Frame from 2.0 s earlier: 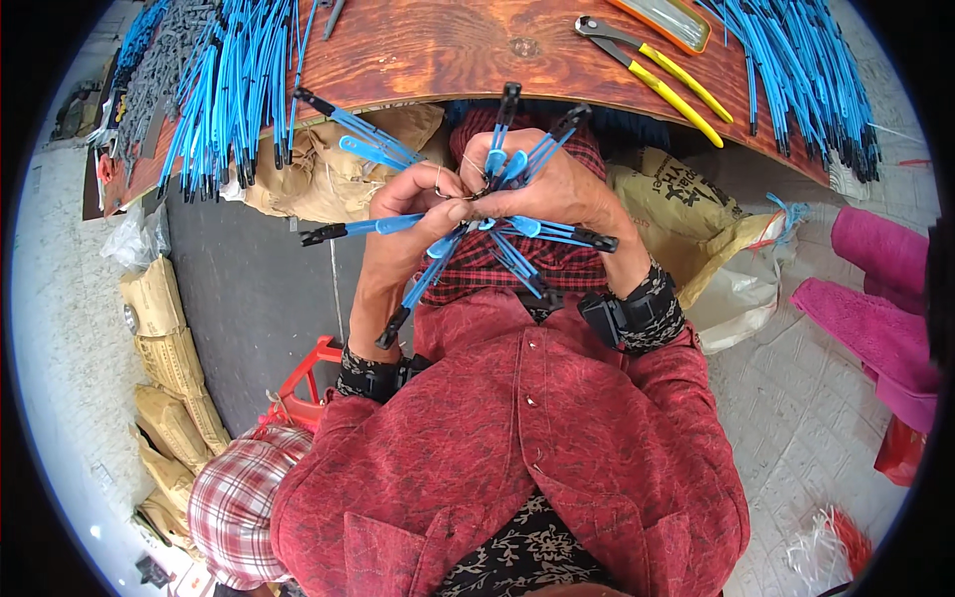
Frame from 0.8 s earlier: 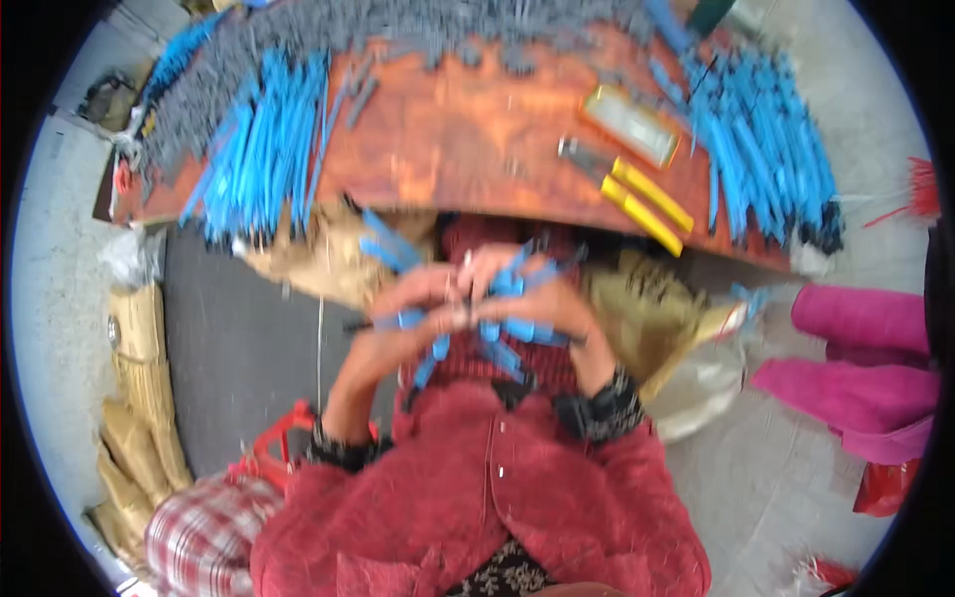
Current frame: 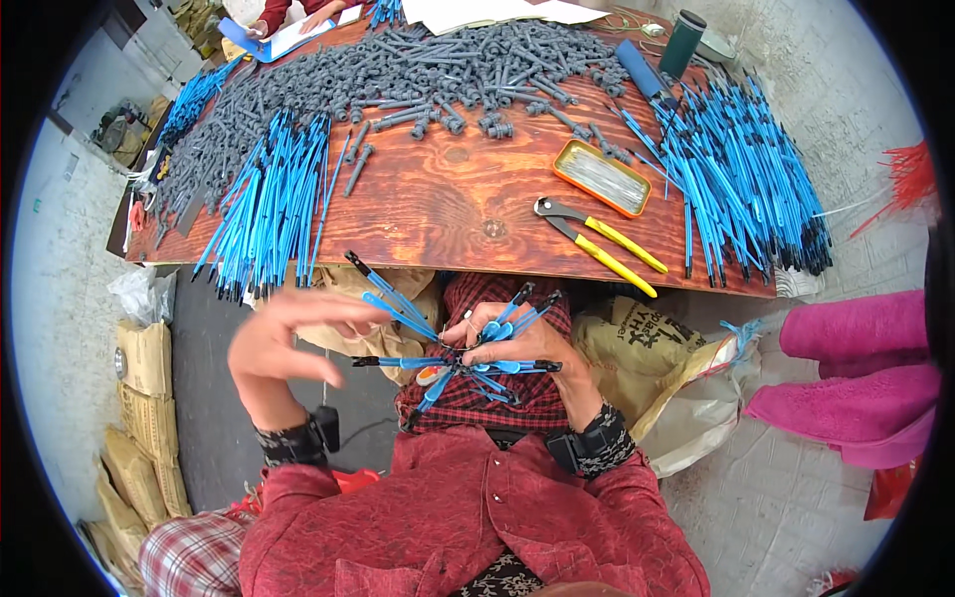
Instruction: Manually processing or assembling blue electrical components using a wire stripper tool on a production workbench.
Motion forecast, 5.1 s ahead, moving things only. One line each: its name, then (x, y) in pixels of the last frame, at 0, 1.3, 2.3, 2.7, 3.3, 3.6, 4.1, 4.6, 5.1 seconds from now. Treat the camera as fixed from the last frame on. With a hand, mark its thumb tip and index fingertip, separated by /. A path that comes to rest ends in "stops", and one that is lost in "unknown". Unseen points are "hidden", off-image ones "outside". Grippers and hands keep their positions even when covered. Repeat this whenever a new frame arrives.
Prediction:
gray notched plastic hub: hidden (464, 335) (464, 351) (472, 353) (468, 359) (469, 358) (459, 345) (446, 349) (448, 354)
left hand: (343, 384)/(373, 314) (454, 344)/(469, 323) (454, 358)/(462, 342) (460, 361)/(463, 346) (449, 354)/(460, 353) (424, 337)/(460, 356) (434, 395)/(456, 298) (436, 342)/(432, 331) (444, 355)/(438, 339)
right hand: (468, 362)/(476, 349) (478, 380)/(480, 365) (473, 384)/(475, 365) (468, 379)/(479, 355) (464, 385)/(478, 358) (467, 382)/(478, 356) (458, 369)/(473, 347) (444, 372)/(460, 348) (445, 378)/(458, 347)

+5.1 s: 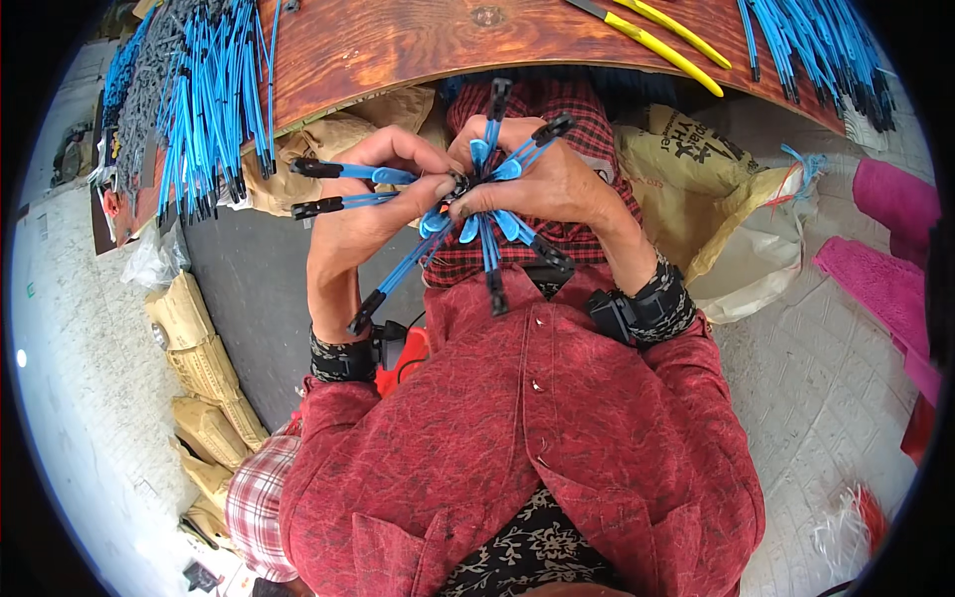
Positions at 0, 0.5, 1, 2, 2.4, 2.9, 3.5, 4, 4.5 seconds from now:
gray notched plastic hub: (455, 185) (478, 188) (480, 194) (473, 188) (472, 190) (467, 199) (467, 198) (472, 199) (463, 203)
left hand: (449, 188)/(436, 168) (470, 188)/(462, 181) (461, 226)/(471, 178) (449, 210)/(460, 163) (447, 199)/(465, 162) (445, 205)/(454, 179) (444, 209)/(450, 189) (450, 216)/(453, 194) (441, 218)/(444, 181)
right hand: (457, 217)/(467, 172) (473, 215)/(480, 177) (486, 217)/(491, 182) (480, 214)/(478, 178) (480, 218)/(483, 180) (476, 223)/(480, 185) (475, 226)/(476, 185) (476, 224)/(482, 185) (473, 234)/(473, 189)

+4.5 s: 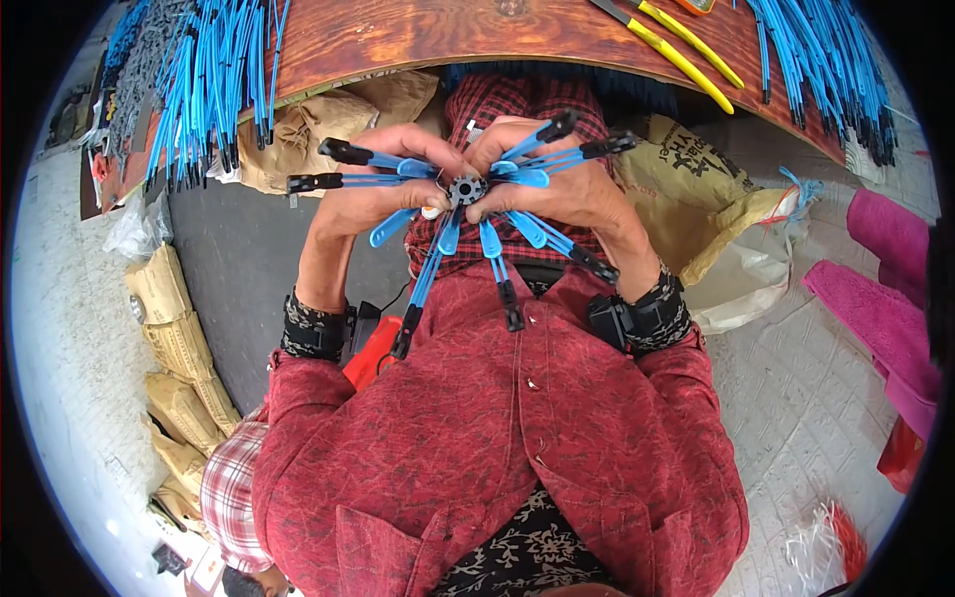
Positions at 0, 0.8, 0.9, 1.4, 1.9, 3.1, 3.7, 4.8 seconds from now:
wired bunch of blue ribs with black tips: (466, 199) (468, 208) (467, 208) (461, 197) (463, 207) (463, 184) (461, 180) (422, 167)
gray notched plastic hub: (466, 190) (466, 199) (464, 200) (459, 189) (462, 201) (464, 175) (462, 171) (421, 158)
left hand: (441, 203)/(448, 165) (448, 215)/(464, 182) (447, 216)/(463, 182) (441, 207)/(455, 161) (445, 216)/(456, 183) (455, 198)/(466, 97) (448, 195)/(454, 73) (402, 211)/(387, 179)
right hand: (473, 223)/(477, 176) (470, 235)/(484, 169) (470, 233)/(482, 168) (464, 220)/(477, 166) (464, 227)/(477, 169) (465, 211)/(448, 161) (457, 209)/(450, 167) (412, 191)/(430, 141)

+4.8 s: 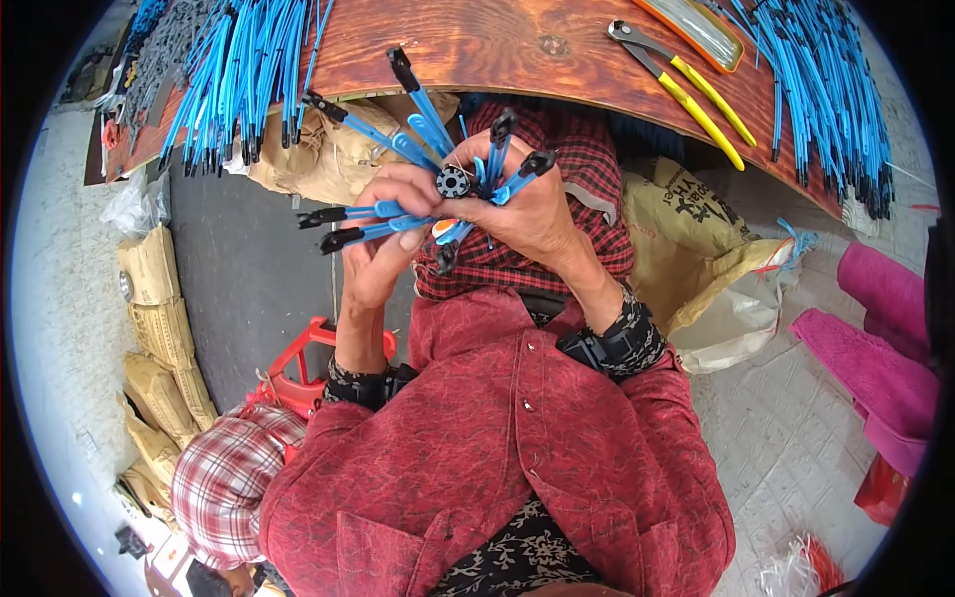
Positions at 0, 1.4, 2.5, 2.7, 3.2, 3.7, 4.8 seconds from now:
wired bunch of blue ribs with black tips: (452, 191) (452, 195) (477, 222) (477, 224) (469, 214) (477, 227) (488, 227)
gray notched plastic hub: (452, 182) (454, 180) (475, 215) (474, 219) (466, 207) (474, 220) (486, 222)
left hand: (430, 232)/(417, 198) (475, 204)/(457, 162) (496, 234)/(486, 197) (493, 239)/(487, 198) (488, 221)/(490, 189) (501, 228)/(492, 209) (511, 231)/(500, 208)
right hand: (438, 213)/(461, 166) (458, 198)/(473, 164) (502, 218)/(507, 206) (494, 220)/(498, 213) (502, 249)/(499, 214) (542, 224)/(533, 211) (518, 220)/(532, 208)

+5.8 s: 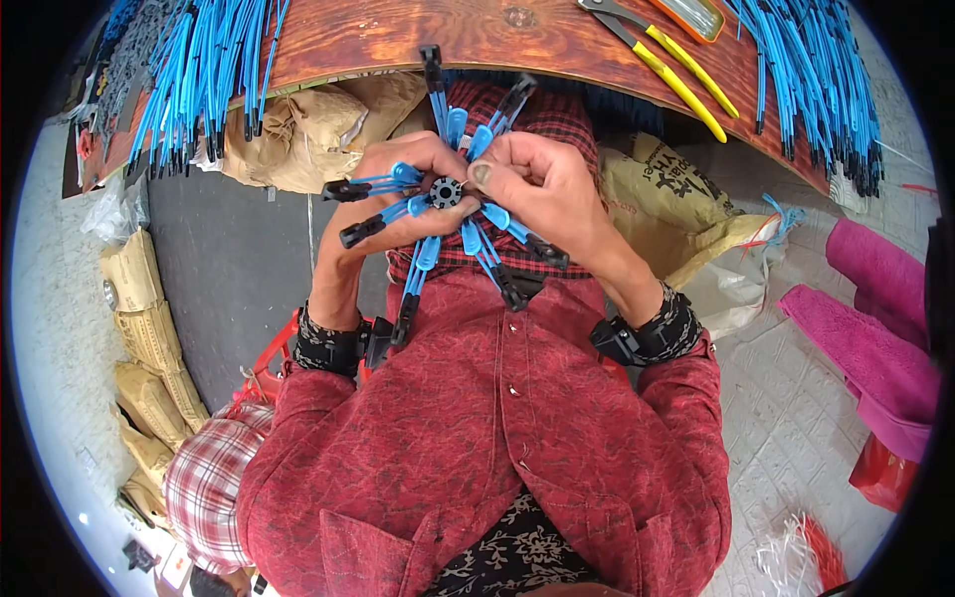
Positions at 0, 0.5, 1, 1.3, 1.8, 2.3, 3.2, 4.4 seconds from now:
wired bunch of blue ribs with black tips: (446, 200) (442, 197) (443, 191) (449, 196) (456, 203) (431, 202) (437, 212) (414, 188)
gray notched plastic hub: (445, 193) (441, 191) (442, 185) (448, 192) (455, 200) (427, 196) (435, 206) (416, 179)
yellow-handled pliers: (657, 49) (644, 46) (615, 198) (563, 215) (559, 193) (528, 201) (543, 212) (502, 213)
left hand: (472, 207)/(459, 182) (464, 208)/(463, 185) (466, 205)/(481, 157) (474, 211)/(493, 160) (474, 216)/(496, 167) (449, 205)/(453, 167) (445, 227)/(454, 187) (430, 208)/(427, 146)
right hand: (475, 176)/(486, 187) (641, 79)/(667, 35) (611, 206)/(600, 221) (575, 241)/(560, 229) (583, 213)/(550, 188) (513, 233)/(533, 205) (540, 249)/(562, 226) (495, 236)/(497, 242)

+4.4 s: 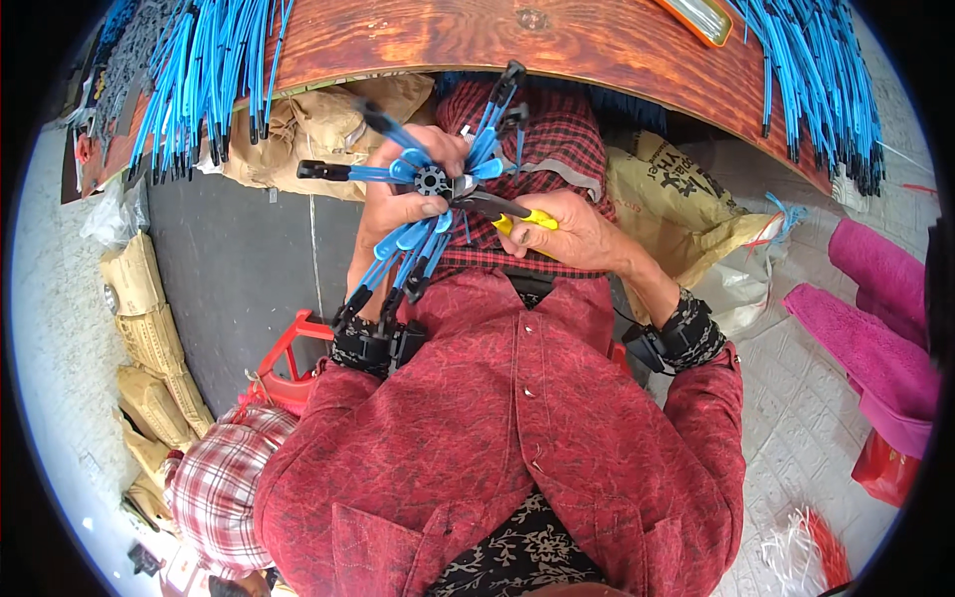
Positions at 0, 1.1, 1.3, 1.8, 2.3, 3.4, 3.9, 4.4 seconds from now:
wired bunch of blue ribs with black tips: (430, 190) (449, 205) (466, 202) (463, 193) (451, 183) (446, 191) (431, 169) (451, 187)
gray notched plastic hub: (431, 181) (448, 198) (464, 196) (463, 185) (450, 174) (444, 184) (430, 162) (449, 179)
yellow-handled pliers: (518, 215) (553, 249) (571, 254) (580, 243) (573, 210) (560, 237) (555, 186) (566, 219)
left hand: (446, 210)/(441, 147) (463, 230)/(475, 176) (478, 237)/(494, 185) (478, 220)/(493, 172) (464, 214)/(479, 166) (458, 225)/(476, 170) (448, 203)/(461, 153) (462, 214)/(472, 171)
right hand: (510, 238)/(510, 244) (546, 261)/(559, 264) (587, 307)/(596, 290) (608, 254)/(589, 233) (597, 265)/(604, 188) (599, 226)/(580, 269) (601, 219)/(598, 184) (592, 253)/(566, 226)

